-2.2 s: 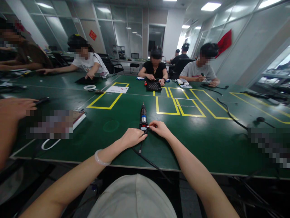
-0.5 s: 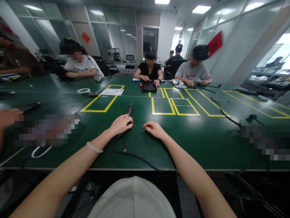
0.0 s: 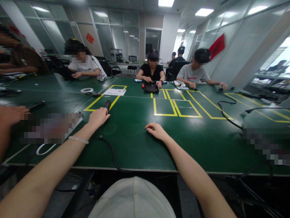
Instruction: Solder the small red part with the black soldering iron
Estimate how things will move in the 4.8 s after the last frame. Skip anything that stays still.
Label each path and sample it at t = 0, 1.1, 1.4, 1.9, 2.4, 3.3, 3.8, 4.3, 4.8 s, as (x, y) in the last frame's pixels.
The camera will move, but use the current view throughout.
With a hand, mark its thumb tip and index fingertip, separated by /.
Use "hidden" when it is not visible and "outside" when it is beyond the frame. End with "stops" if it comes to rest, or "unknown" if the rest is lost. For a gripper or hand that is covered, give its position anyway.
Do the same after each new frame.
black corded soldering iron tool: (106, 110) (106, 111) (106, 111) (106, 111) (106, 111) (107, 111) (124, 117) (141, 120) (141, 120)
left hand: (110, 115)/(107, 114) (145, 126)/(145, 124) (144, 129)/(144, 126) (143, 128)/(144, 127) (143, 130)/(144, 130) (107, 120)/(101, 125) (136, 126)/(132, 129) (146, 136)/(142, 139) (146, 136)/(142, 139)

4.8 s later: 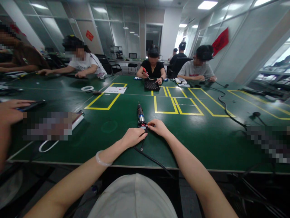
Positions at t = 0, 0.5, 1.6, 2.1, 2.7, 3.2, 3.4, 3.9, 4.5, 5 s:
black corded soldering iron tool: (141, 118) (140, 118) (140, 117) (139, 117) (120, 112) (109, 108) (105, 107) (105, 107) stops
left hand: (147, 134)/(143, 136) (147, 134)/(142, 137) (144, 127)/(147, 124) (145, 126)/(145, 126) (126, 119)/(125, 120) unknown

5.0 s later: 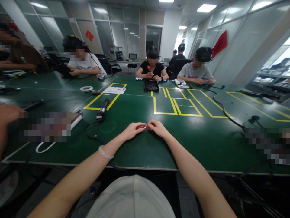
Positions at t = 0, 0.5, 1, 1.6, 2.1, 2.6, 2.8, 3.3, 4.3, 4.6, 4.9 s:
black corded soldering iron tool: (103, 110) (103, 110) (103, 110) (103, 110) (103, 110) (122, 115) (134, 117) (139, 119) stops
left hand: (145, 129)/(148, 126) (144, 130)/(146, 128) (144, 130)/(145, 129) (133, 118)/(134, 119) (105, 119)/(99, 123) (135, 124)/(130, 127) (143, 131)/(138, 134) (145, 135)/(140, 139) (143, 132)/(138, 136) (145, 125)/(146, 121) (146, 126)/(145, 126)

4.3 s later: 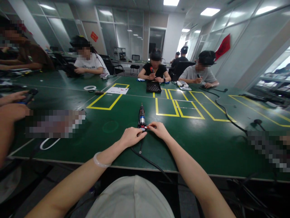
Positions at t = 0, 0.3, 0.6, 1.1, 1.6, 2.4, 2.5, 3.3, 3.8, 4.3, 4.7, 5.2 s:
black corded soldering iron tool: (142, 119) (142, 118) (141, 117) (124, 113) (102, 107) (103, 107) (103, 107) (102, 110) stops
left hand: (146, 132)/(140, 137) (148, 126)/(149, 122) (148, 127)/(147, 127) (129, 122)/(127, 123) (108, 115)/(104, 113) (108, 115)/(105, 113) (108, 114)/(106, 113) (150, 132)/(148, 133) (149, 132)/(148, 134) (147, 130)/(147, 130) (145, 131)/(145, 130) (145, 132)/(145, 130)
right hand: (149, 127)/(147, 128) (149, 128)/(146, 128) (149, 128)/(145, 127) (148, 129)/(145, 128) (148, 129)/(145, 129) (148, 130)/(145, 129) (148, 130)/(145, 129) (147, 128)/(150, 132) (146, 128)/(151, 135) (147, 127)/(149, 132) (147, 129)/(148, 131) (147, 130)/(147, 131)

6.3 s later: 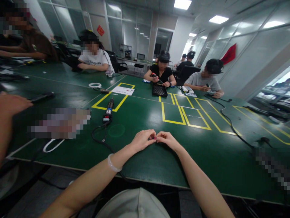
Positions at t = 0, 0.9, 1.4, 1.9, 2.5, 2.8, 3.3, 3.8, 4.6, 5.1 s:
black corded soldering iron tool: (109, 111) (109, 112) (114, 112) (138, 123) (149, 127) (150, 128) (148, 126) (135, 119) (117, 111) (117, 111)
left hand: (155, 141)/(155, 139) (117, 124)/(113, 120) (122, 125)/(116, 127) (148, 139)/(142, 140) (155, 148)/(149, 149) (154, 144)/(149, 148) (156, 140)/(155, 138) (140, 131)/(139, 131) (119, 120)/(117, 116) (127, 118)/(126, 117)

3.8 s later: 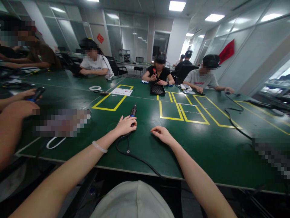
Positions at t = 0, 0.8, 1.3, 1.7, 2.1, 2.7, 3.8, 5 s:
black corded soldering iron tool: (132, 116) (114, 109) (114, 109) (113, 110) (113, 110) (113, 110) (113, 110) (130, 116)
small red part: hidden hidden hidden (154, 134) (152, 134) (151, 132) (150, 132) (152, 128)
left hand: (136, 127)/(136, 127) (116, 118)/(114, 114) (123, 115)/(123, 114) (154, 135)/(153, 133) (153, 137)/(150, 135) (151, 133)/(151, 132) (112, 119)/(108, 118) (139, 130)/(135, 131)

